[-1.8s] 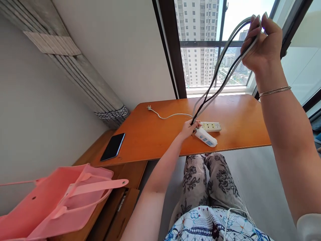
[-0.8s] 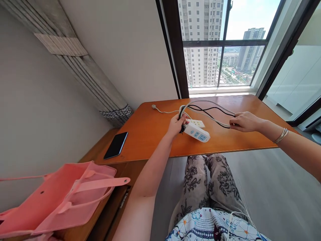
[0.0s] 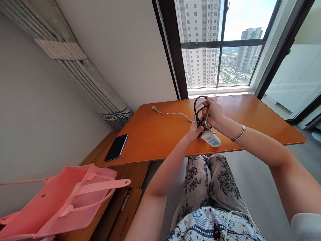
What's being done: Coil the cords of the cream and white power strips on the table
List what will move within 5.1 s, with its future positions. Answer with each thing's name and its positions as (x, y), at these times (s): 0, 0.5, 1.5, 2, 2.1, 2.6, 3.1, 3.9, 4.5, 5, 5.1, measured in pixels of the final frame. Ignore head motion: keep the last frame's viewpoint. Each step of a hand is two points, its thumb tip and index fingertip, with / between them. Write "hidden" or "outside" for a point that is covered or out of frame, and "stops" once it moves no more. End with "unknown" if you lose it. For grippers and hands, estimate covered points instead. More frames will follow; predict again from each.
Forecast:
left hand: (203, 128)/(206, 125) (209, 129)/(206, 130) (204, 128)/(202, 129) (202, 129)/(200, 131) (202, 130)/(201, 131) (204, 129)/(201, 128) (201, 126)/(199, 113) (202, 125)/(201, 120) (205, 124)/(203, 122) (205, 123)/(201, 119) (204, 123)/(200, 119)
right hand: (204, 92)/(204, 98) (202, 106)/(203, 100) (207, 123)/(205, 113) (204, 127)/(199, 109) (205, 130)/(196, 115) (208, 124)/(202, 117) (203, 125)/(203, 116) (207, 120)/(210, 119) (209, 121)/(207, 116) (209, 125)/(208, 116) (210, 123)/(210, 115)

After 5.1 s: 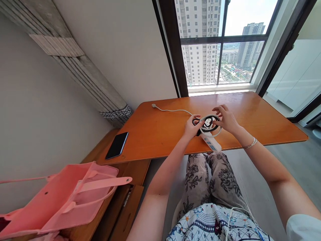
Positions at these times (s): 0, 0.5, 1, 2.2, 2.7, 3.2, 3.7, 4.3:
white power strip with blue sockets: (211, 142) (212, 137) (214, 138) (223, 140) (226, 142) (217, 139) (213, 137) (214, 140)
cream power strip: (208, 123) (208, 123) (208, 125) (216, 126) (219, 129) (214, 126) (209, 127) (203, 135)
left hand: (205, 120)/(201, 117) (203, 120)/(200, 118) (205, 118)/(212, 112) (218, 132)/(214, 116) (213, 117)/(211, 108) (205, 109)/(205, 105) (193, 101)/(201, 101) (180, 122)/(179, 115)
right hand: (211, 121)/(211, 113) (208, 119)/(212, 118) (211, 118)/(212, 120) (207, 108)/(212, 114) (205, 96)/(209, 104) (222, 122)/(213, 111) (203, 127)/(208, 116) (209, 128)/(208, 116)

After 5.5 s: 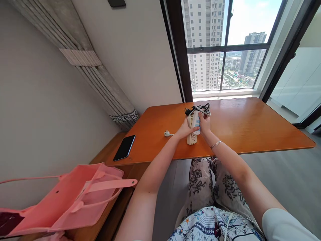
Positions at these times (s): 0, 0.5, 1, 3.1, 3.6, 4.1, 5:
white power strip with blue sockets: (196, 123) (180, 123) (169, 121) stops
cream power strip: (192, 133) (172, 131) (163, 129) (160, 128) stops
black smartphone: (124, 148) (124, 148) (124, 148) hidden hidden (132, 137) (193, 120)
left hand: (198, 127)/(192, 115) (180, 127)/(173, 117) (173, 127)/(161, 116) unknown
right hand: (200, 111)/(201, 110) (195, 129)/(195, 127) (207, 129)/(205, 127) (218, 126)/(216, 126) (218, 127)/(216, 126) (218, 127)/(216, 126) (196, 141)/(194, 127)

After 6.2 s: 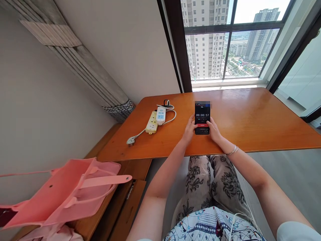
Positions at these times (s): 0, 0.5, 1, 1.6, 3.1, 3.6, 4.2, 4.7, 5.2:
left hand: (197, 125)/(197, 113) (200, 132)/(202, 117) (198, 133)/(199, 119) (197, 133)/(198, 120) (199, 136)/(199, 123) (198, 136)/(197, 123) stops

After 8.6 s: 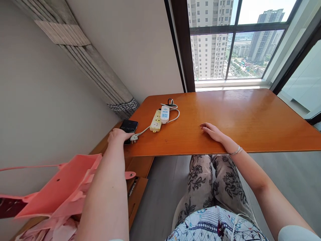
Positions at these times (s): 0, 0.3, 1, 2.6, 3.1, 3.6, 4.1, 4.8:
white power strip with blue sockets: (165, 114) (165, 114) (165, 114) (165, 114) (165, 114) (169, 113) (195, 107) (205, 113)
cream power strip: (156, 121) (156, 121) (156, 121) (156, 121) (158, 119) (170, 124) (195, 124) (199, 126)
black smartphone: hidden (129, 127) (138, 116) hidden (129, 135) stops
right hand: (202, 128)/(199, 127) (202, 129)/(199, 127) (201, 129)/(199, 129) (201, 130)/(198, 129) (201, 130)/(199, 130) (201, 130)/(199, 130) (206, 122)/(207, 116) (217, 112)/(220, 103)

